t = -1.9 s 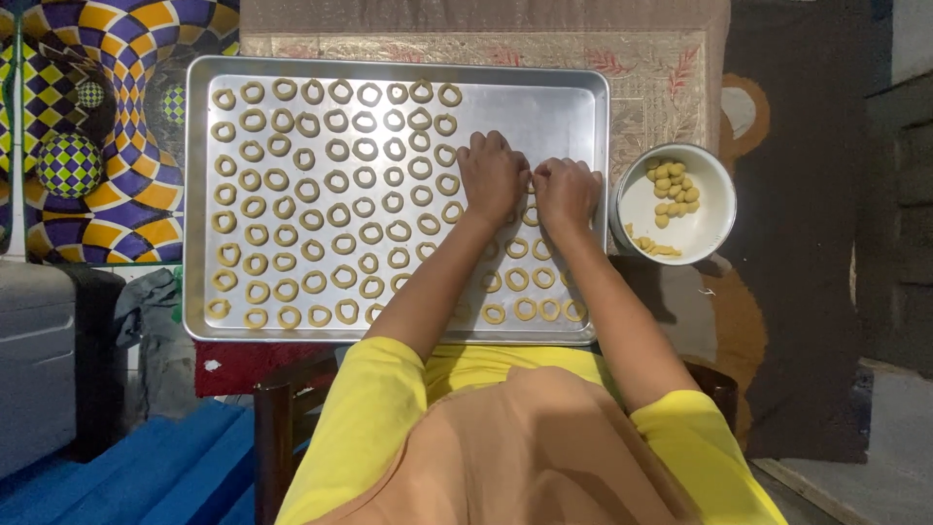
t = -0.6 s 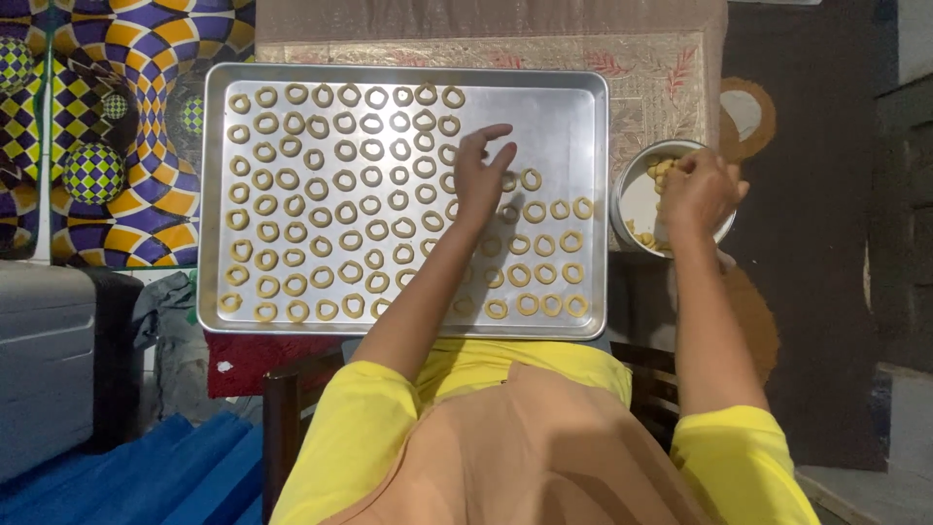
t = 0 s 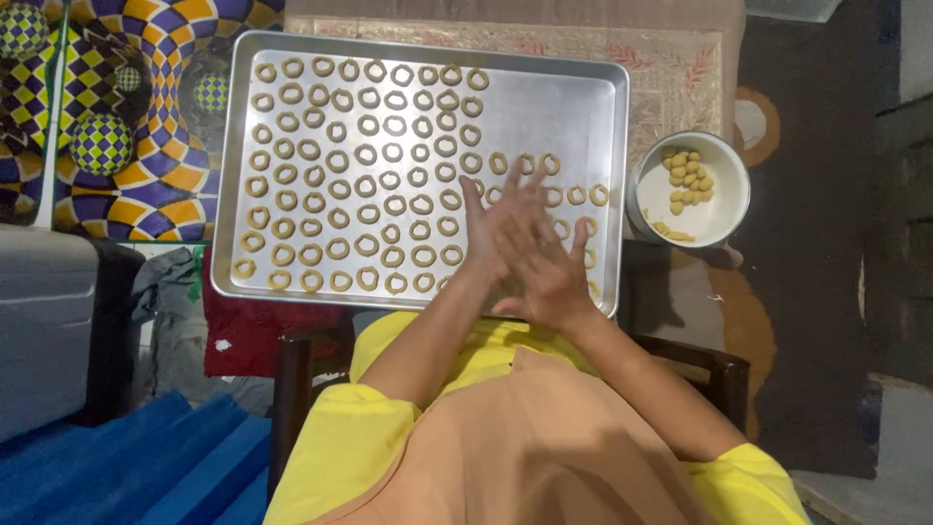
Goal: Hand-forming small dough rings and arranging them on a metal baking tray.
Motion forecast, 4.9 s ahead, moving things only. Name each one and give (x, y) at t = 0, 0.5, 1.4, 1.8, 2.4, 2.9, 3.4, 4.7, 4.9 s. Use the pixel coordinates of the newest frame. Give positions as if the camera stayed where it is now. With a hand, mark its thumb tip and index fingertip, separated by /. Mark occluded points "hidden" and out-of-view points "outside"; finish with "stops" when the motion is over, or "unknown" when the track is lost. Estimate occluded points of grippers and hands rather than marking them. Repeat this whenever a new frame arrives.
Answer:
left hand: (458, 175)/(521, 157) (450, 184)/(521, 165) (446, 190)/(512, 176) (453, 194)/(530, 185) (455, 197)/(533, 189) (462, 196)/(533, 191) (468, 197)/(546, 196) stops
right hand: (487, 312)/(495, 236) (483, 312)/(503, 229) (478, 324)/(483, 244) (506, 278)/(519, 204) (511, 281)/(525, 204) (495, 351)/(488, 268) (508, 305)/(519, 221) (509, 335)/(504, 252) (509, 281)/(520, 225)

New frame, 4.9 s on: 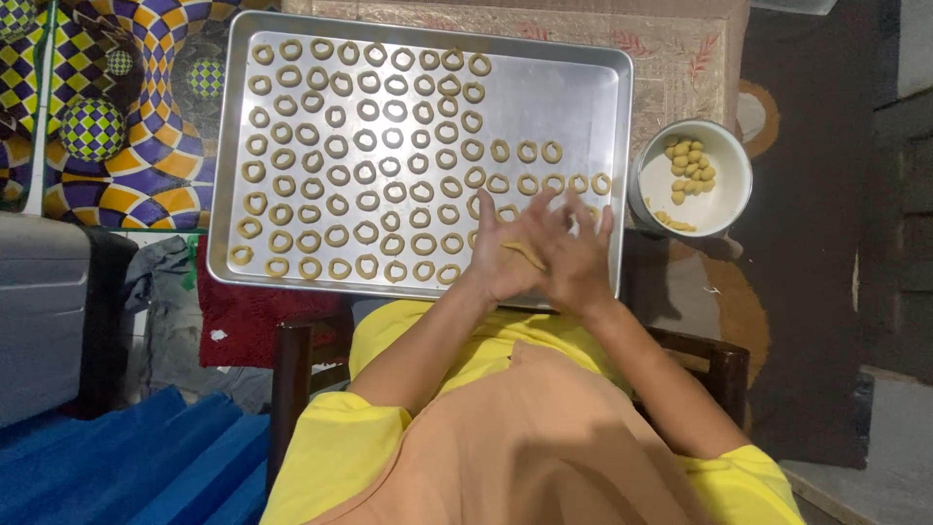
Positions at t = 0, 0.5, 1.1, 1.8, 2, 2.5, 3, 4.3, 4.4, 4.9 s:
small yellow dough piece: (523, 252) (533, 244) (549, 215) (569, 178) (575, 173) (578, 158) stops
left hand: (475, 189)/(551, 187) (492, 190)/(558, 190) (539, 197)/(553, 204) (569, 155)/(567, 156) (566, 151)/(563, 152) (563, 143)/(561, 142) (563, 148)/(563, 146) (526, 132)/(530, 117) (527, 144)/(531, 129) (492, 168)/(545, 159)
right hand: (512, 270)/(523, 213) (531, 223)/(533, 219) (549, 206)/(552, 206) (561, 195)/(571, 186) (584, 181)/(579, 177) (592, 154)/(594, 147) (580, 156)/(580, 152) (661, 164)/(664, 158) (662, 165)/(662, 156) (509, 275)/(518, 217)

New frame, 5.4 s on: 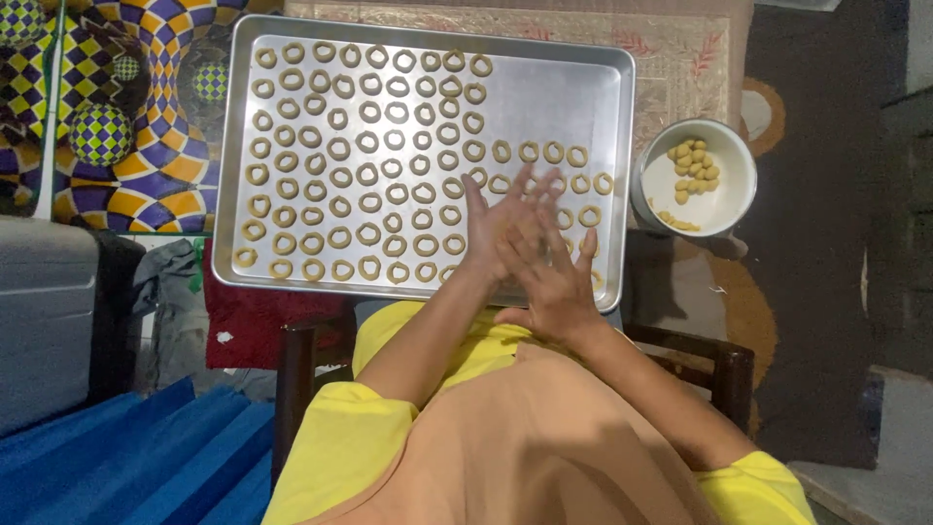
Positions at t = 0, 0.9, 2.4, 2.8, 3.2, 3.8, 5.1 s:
left hand: (458, 177)/(528, 161) (449, 182)/(522, 165) (454, 180)/(530, 169) (452, 181)/(520, 170) (460, 183)/(533, 176) (462, 186)/(538, 179) (473, 188)/(548, 188)
right hand: (491, 327)/(499, 240) (487, 311)/(507, 234) (502, 296)/(512, 216) (493, 321)/(493, 239) (500, 338)/(492, 253) (499, 308)/(508, 225) (512, 310)/(513, 228)

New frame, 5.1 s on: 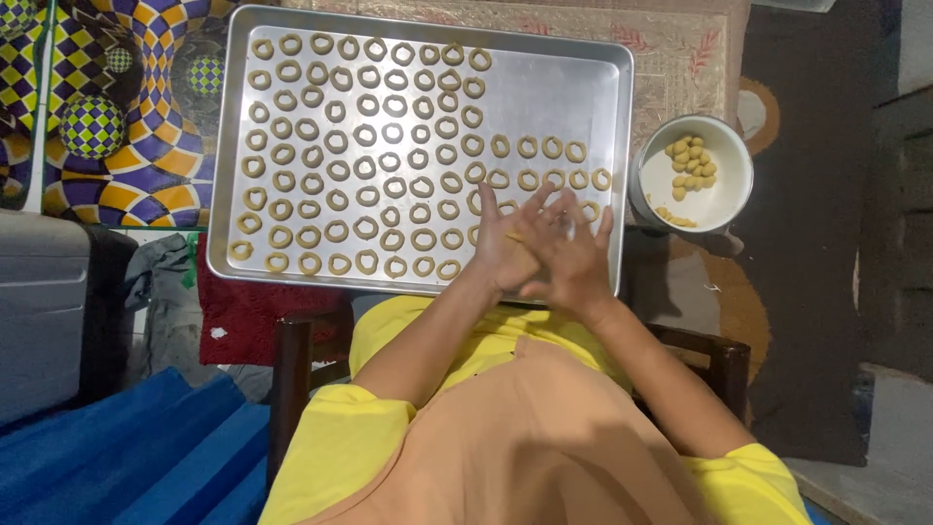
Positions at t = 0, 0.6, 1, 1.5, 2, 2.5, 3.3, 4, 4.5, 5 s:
small yellow dough piece: (516, 238) (524, 240) (529, 242) (548, 231) (552, 207) (599, 155) stops
left hand: (475, 180)/(551, 182) (474, 181)/(554, 182) (479, 185)/(565, 183) (506, 183)/(560, 191) (562, 183)/(560, 178) (594, 144)/(588, 143) (583, 137)/(581, 135) (587, 143)/(587, 140) (592, 147)/(589, 144) (529, 101)/(580, 94)
right hand: (513, 303)/(515, 221) (516, 309)/(515, 226) (546, 293)/(533, 201) (545, 209)/(547, 210) (540, 218)/(552, 197) (605, 164)/(604, 158) (600, 144)/(612, 141) (601, 140)/(620, 137) (665, 158)/(671, 149) (532, 234)/(549, 172)

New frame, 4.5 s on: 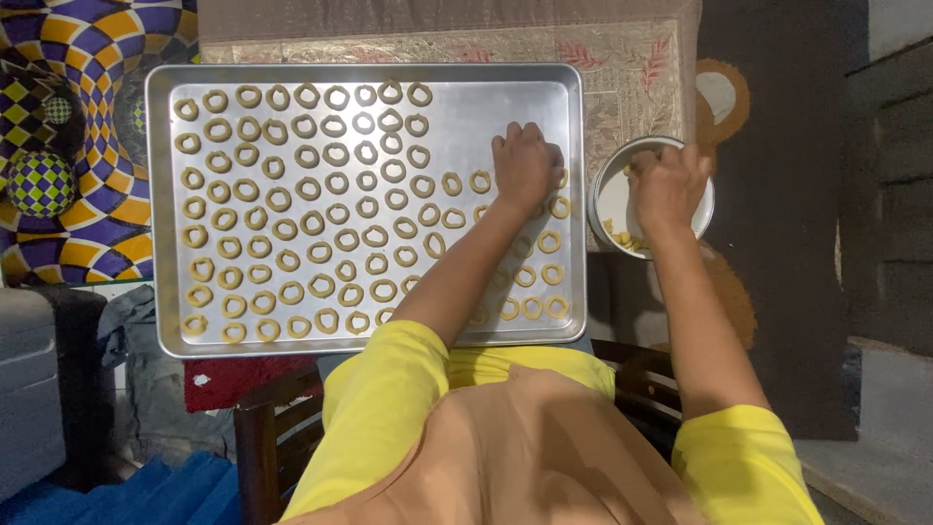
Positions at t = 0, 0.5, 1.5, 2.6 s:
left hand: (555, 169)/(553, 166) (475, 146)/(531, 128) (393, 230)/(461, 192) (394, 231)/(473, 211)
right hand: (634, 173)/(639, 164) (493, 290)/(505, 221) (430, 329)/(456, 252) (453, 353)/(467, 257)

